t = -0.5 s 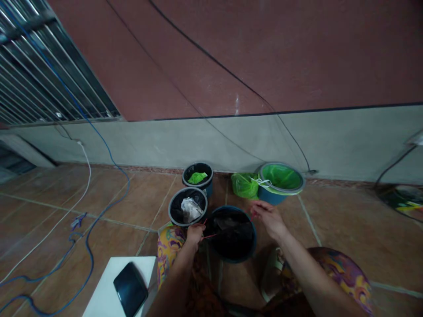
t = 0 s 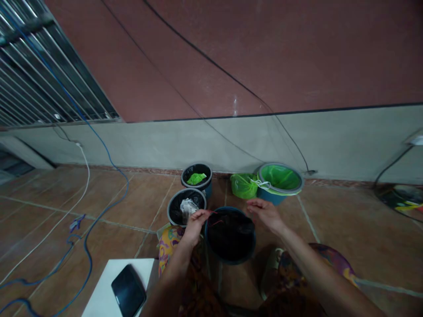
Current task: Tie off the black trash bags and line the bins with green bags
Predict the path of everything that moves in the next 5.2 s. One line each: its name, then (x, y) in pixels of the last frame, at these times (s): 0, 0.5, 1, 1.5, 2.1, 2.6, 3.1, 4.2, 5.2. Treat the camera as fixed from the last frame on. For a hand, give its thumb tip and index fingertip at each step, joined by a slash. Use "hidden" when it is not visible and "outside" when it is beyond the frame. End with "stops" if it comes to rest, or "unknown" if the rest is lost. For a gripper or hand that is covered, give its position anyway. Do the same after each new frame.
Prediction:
black trash bag with red drawstring: (230, 232) (230, 228) (230, 225) (231, 217) (230, 222) (230, 223) (230, 224) (230, 229) (231, 228)
left hand: (212, 213)/(212, 215) (216, 211)/(217, 211) (221, 202)/(224, 193) (229, 209)/(234, 195) (233, 200)/(234, 210) (230, 199)/(230, 209) (228, 207)/(229, 207) (217, 213)/(215, 217) (230, 213)/(231, 214)
right hand: (248, 206)/(247, 204) (238, 201)/(235, 200) (232, 190)/(230, 189) (229, 191)/(226, 192) (230, 194)/(225, 192) (232, 203)/(231, 208) (234, 213)/(232, 215) (244, 213)/(241, 216) (234, 215)/(227, 210)

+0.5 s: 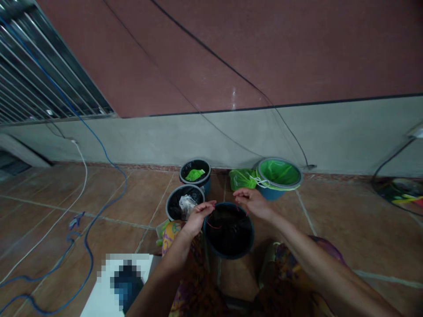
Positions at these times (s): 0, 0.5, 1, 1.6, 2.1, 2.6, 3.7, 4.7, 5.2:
black trash bag with red drawstring: (229, 228) (228, 225) (230, 217) (229, 221) (228, 223) (228, 223) (228, 228) stops
left hand: (214, 210)/(215, 211) (219, 202)/(222, 192) (227, 208)/(232, 194) (231, 199)/(233, 209) (228, 198)/(229, 208) (227, 206)/(228, 206) (215, 212)/(213, 216) (229, 211)/(230, 213) (226, 211)/(225, 212)
right hand: (236, 201)/(233, 199) (231, 189)/(229, 188) (228, 190)/(224, 191) (228, 193)/(223, 191) (231, 202)/(229, 207) (232, 212)/(231, 214) (242, 211)/(240, 214) (232, 214)/(226, 209) (230, 212)/(230, 217)

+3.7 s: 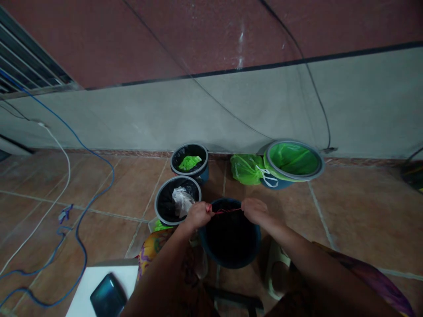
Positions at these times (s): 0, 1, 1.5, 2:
left hand: (213, 212)/(210, 217) (230, 211)/(231, 212) (227, 211)/(226, 211) (225, 209)/(230, 209)
right hand: (247, 210)/(244, 213) (235, 214)/(226, 207) (232, 213)/(231, 219) unknown

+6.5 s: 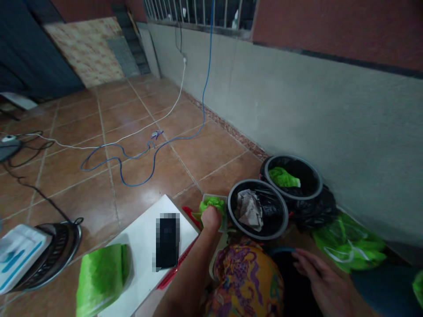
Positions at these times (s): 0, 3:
right hand: (300, 257)/(294, 253) outside

